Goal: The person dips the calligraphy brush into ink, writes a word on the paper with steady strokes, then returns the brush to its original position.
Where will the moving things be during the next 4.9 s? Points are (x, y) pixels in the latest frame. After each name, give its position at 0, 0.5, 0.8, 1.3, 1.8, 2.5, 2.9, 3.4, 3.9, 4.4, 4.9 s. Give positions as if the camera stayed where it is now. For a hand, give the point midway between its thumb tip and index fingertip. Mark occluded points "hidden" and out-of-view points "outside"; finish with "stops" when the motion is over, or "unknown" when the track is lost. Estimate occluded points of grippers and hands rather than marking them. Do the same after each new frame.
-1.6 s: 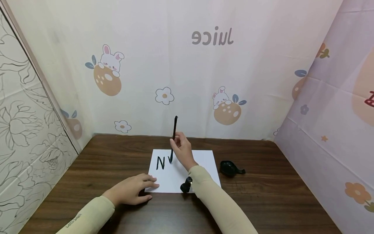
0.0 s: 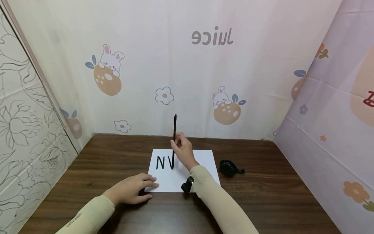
black calligraphy brush: (174, 140) (176, 138) (177, 138) (177, 139) (177, 140) (178, 139) (179, 139) (179, 139) (180, 138) (181, 137) (184, 136)
right hand: (177, 140) (180, 138) (180, 138) (181, 139) (181, 139) (182, 138) (182, 137) (183, 137) (183, 136) (185, 135) (187, 134)

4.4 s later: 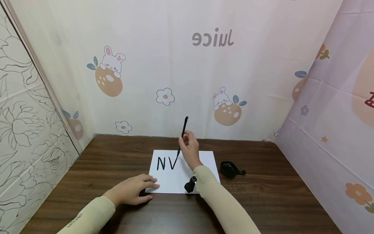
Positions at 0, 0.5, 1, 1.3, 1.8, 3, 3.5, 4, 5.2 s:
black calligraphy brush: (182, 138) (185, 136) (184, 137) (184, 137) (184, 139) (184, 141) (184, 142) (184, 144) (192, 139)
right hand: (185, 136) (188, 135) (188, 136) (187, 137) (187, 138) (187, 141) (187, 142) (187, 143) (196, 138)

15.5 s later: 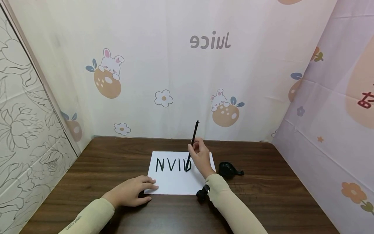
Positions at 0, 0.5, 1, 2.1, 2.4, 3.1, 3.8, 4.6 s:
black calligraphy brush: (192, 146) (192, 145) (195, 143) (201, 140) (204, 140) (207, 140) (206, 141) (205, 143)
right hand: (196, 145) (196, 144) (198, 142) (205, 140) (209, 140) (211, 139) (210, 141) (210, 142)

